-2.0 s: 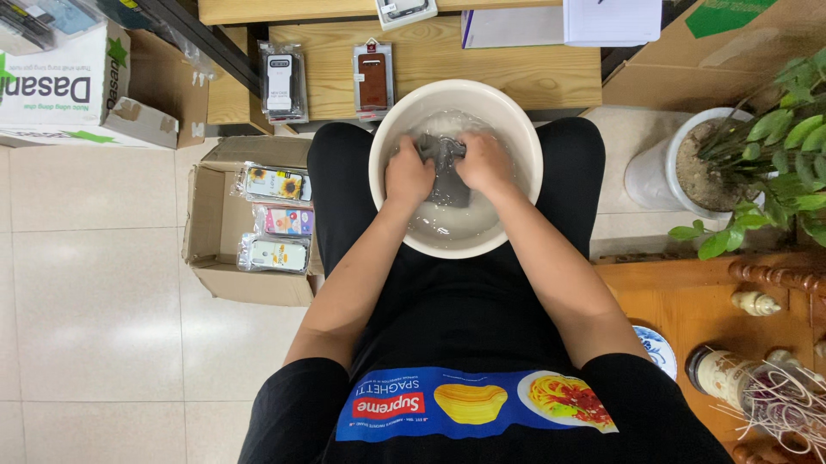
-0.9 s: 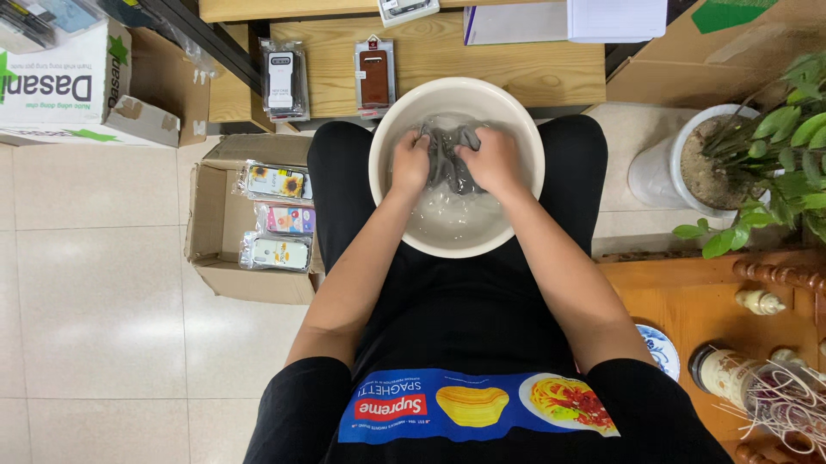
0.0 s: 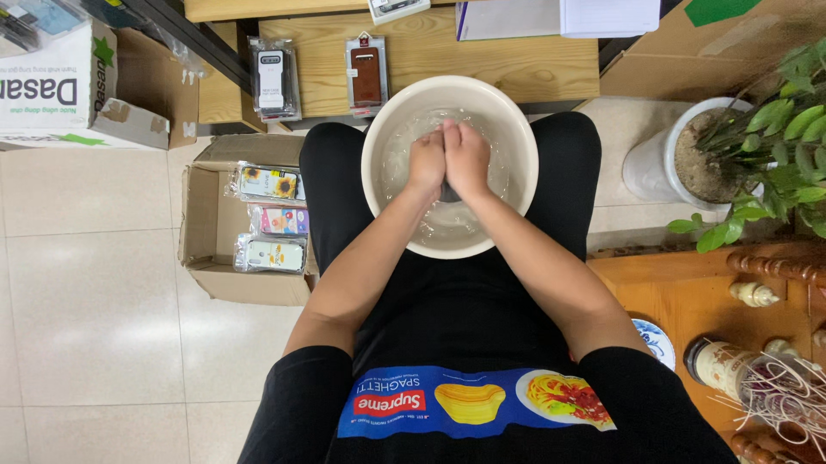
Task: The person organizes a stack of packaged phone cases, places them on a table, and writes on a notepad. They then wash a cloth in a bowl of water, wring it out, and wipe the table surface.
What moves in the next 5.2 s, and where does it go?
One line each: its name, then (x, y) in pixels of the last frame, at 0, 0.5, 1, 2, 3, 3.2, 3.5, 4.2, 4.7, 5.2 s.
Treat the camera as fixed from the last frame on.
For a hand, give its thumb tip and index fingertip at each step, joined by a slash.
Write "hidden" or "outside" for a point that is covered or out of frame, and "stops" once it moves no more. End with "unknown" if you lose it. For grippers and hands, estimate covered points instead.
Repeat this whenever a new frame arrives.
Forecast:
gray cloth: (448, 180) (446, 161) (449, 160) (451, 175) (449, 161) (447, 159) (457, 157) (454, 155) (451, 171) (457, 158)
left hand: (434, 131)/(446, 140) (432, 159)/(412, 149) (437, 135)/(439, 152) (443, 135)/(454, 154) (435, 180)/(426, 146) (433, 182)/(422, 152) (437, 181)/(424, 146) (427, 160)/(422, 145) (435, 185)/(429, 167) (454, 191)/(437, 139)
right hand: (447, 130)/(447, 150) (464, 159)/(472, 141) (464, 129)/(462, 145) (449, 125)/(443, 147) (467, 174)/(475, 155) (470, 161)/(477, 149) (463, 138)/(466, 118) (461, 130)/(468, 117) (462, 161)/(466, 142) (457, 132)/(465, 128)

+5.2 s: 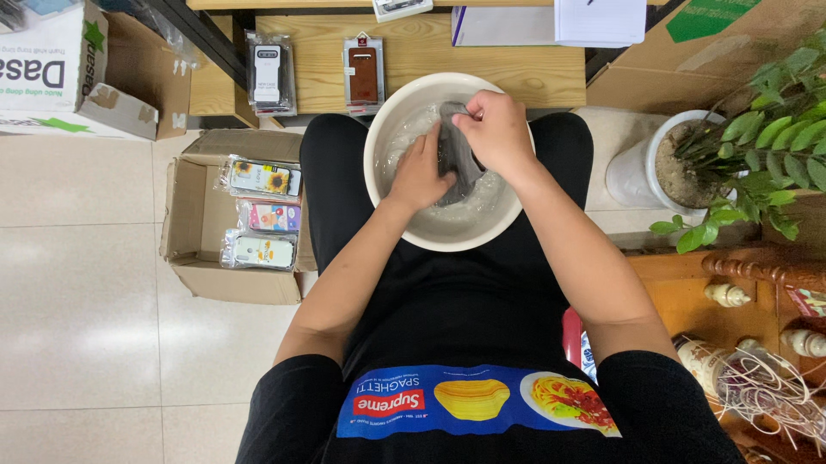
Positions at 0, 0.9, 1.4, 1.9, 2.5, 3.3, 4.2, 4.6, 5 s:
gray cloth: (457, 151) (479, 121) (457, 141) (456, 154) (463, 161) (436, 139) (470, 175) (446, 155) (436, 146)
left hand: (453, 184)/(437, 133) (447, 148)/(439, 126) (445, 139)/(472, 114) (442, 135)/(466, 118) (430, 183)/(458, 121) (428, 156)/(423, 152) (448, 169)/(469, 155) (433, 147)/(434, 156) (433, 165)/(426, 166)
right hand: (458, 125)/(466, 122) (510, 101)/(517, 115) (482, 143)/(489, 116) (436, 153)/(437, 133) (446, 178)/(450, 177) (447, 143)/(455, 143) (444, 191)/(456, 184) (442, 180)/(454, 179) (443, 152)/(450, 151)

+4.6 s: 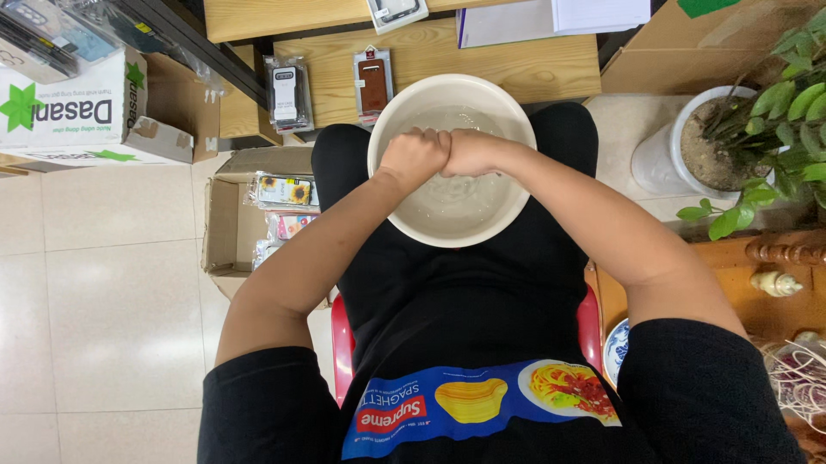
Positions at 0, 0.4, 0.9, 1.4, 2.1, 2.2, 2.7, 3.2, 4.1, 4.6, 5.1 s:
gray cloth: (448, 152) (438, 144) (444, 156) (459, 156) (438, 128) (436, 127) (443, 136) (464, 152) (435, 136) (445, 134) (444, 141)
left hand: (434, 144)/(436, 153) (438, 162)/(431, 165) (459, 178)/(442, 184) (436, 168)/(452, 146) (426, 146)/(430, 152) (431, 149)/(430, 152) (462, 162)/(443, 155) (433, 179)/(438, 138) (433, 153)/(434, 155) (456, 143)/(437, 151) (452, 132)/(446, 162)
right hand: (446, 176)/(457, 175) (445, 149)/(452, 147) (443, 142)/(454, 151) (457, 189)/(481, 184) (453, 134)/(450, 138) (448, 126)/(447, 132) (457, 116)/(462, 130) (461, 194)/(483, 189) (451, 131)/(449, 132) (446, 113)/(456, 122) (440, 128)/(454, 136)

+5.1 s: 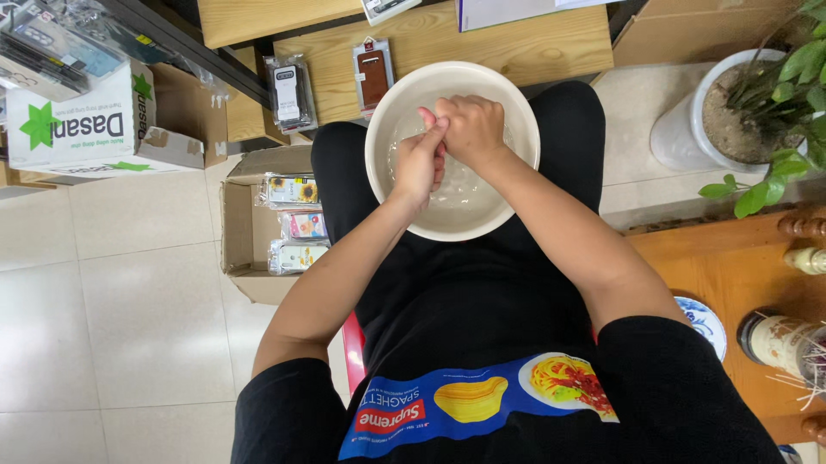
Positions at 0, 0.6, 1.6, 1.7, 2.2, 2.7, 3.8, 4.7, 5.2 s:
gray cloth: (439, 135) (444, 129) (447, 107) (439, 107) (458, 74) (437, 74) (467, 103) (448, 116) (282, 193)
left hand: (445, 126)/(442, 157) (443, 121)/(445, 153) (430, 122)/(426, 121) (434, 126)/(423, 114) (457, 105)/(429, 54) (416, 85)/(435, 58) (520, 153)/(519, 105) (434, 168)/(425, 125) (188, 142)/(226, 160)
right hand: (434, 122)/(450, 130) (428, 116)/(448, 137) (462, 121)/(459, 104) (467, 106)/(464, 107) (433, 11)/(507, 43) outside (440, 116)/(435, 107) (453, 140)/(460, 160) (394, 206)/(368, 187)

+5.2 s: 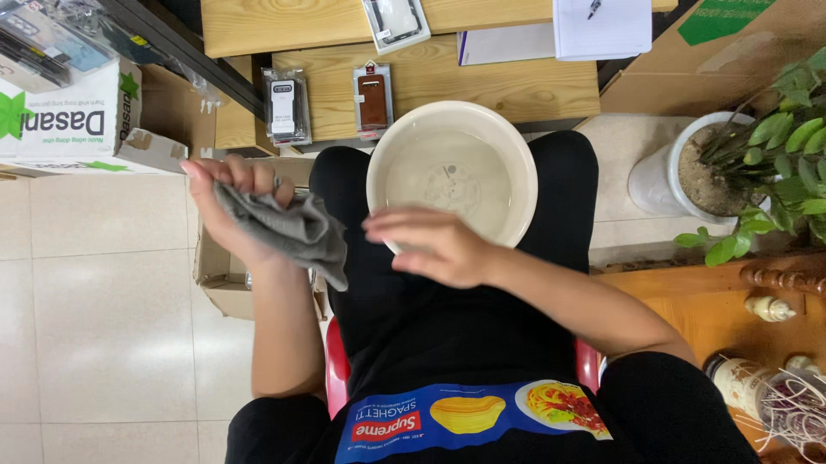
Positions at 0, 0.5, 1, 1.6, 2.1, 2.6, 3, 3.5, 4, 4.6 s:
gray cloth: (287, 228) (358, 336) (357, 322) (406, 160) (394, 161) (401, 150) (413, 140) (419, 129) (429, 24) (429, 40)
cream plastic bowl: (452, 184) (451, 190) (451, 181) (613, 79) (658, 155) (610, 175) (611, 154) (590, 149) stops
left hand: (194, 172)/(231, 191) (386, 278)/(403, 275) (386, 265)/(396, 253) (419, 101)/(447, 68) (381, 105)/(397, 89) (383, 102)/(400, 88) (390, 102)/(407, 87) (402, 108)/(418, 86) (412, 22)/outside (400, 46)/(408, 7)
right hand: (400, 250)/(376, 228) (478, 146)/(498, 142) (498, 144)/(517, 136) (693, 116)/(705, 111) (678, 229)/(684, 229) (600, 244)/(610, 247) (587, 225)/(594, 233) (585, 218)/(578, 230) (452, 45)/(455, 38) (464, 30)/(469, 24)

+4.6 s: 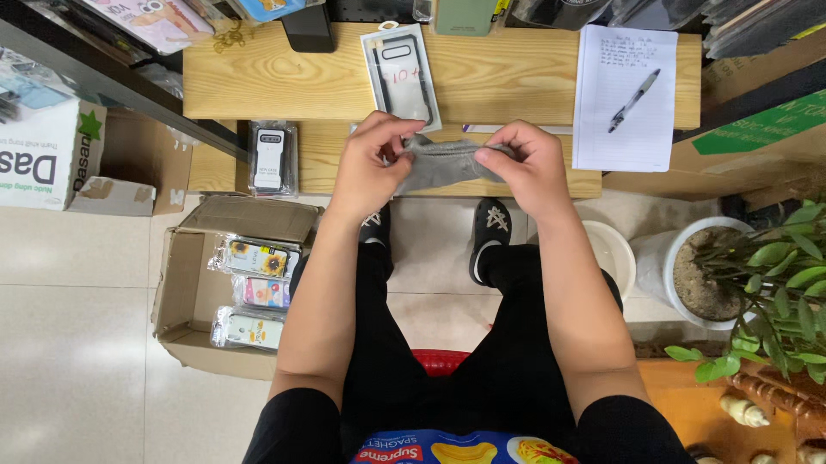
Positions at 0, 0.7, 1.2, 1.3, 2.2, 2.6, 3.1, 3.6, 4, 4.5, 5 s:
gray cloth: (443, 164) (453, 140) (452, 144) (453, 140) (462, 179) (438, 172) (424, 171) (422, 163) (421, 167) (449, 183) (437, 194)
left hand: (408, 164)/(423, 132) (401, 122)/(409, 118) (381, 130)/(353, 117) (382, 132)/(353, 106) (458, 190)/(457, 158) (437, 163)/(425, 162) (418, 149)/(396, 157) (400, 157)/(387, 140) (386, 151)/(385, 132) (450, 205)/(445, 162) (447, 190)/(438, 176)
right hand: (482, 158)/(489, 152) (518, 129)/(495, 120) (530, 121)/(545, 91) (536, 119)/(542, 99) (465, 166)/(466, 143) (444, 217)/(461, 158) (430, 195)/(448, 165) (461, 169)/(457, 150) (462, 166)/(450, 172) (449, 173)/(447, 180) (455, 188)/(456, 174)

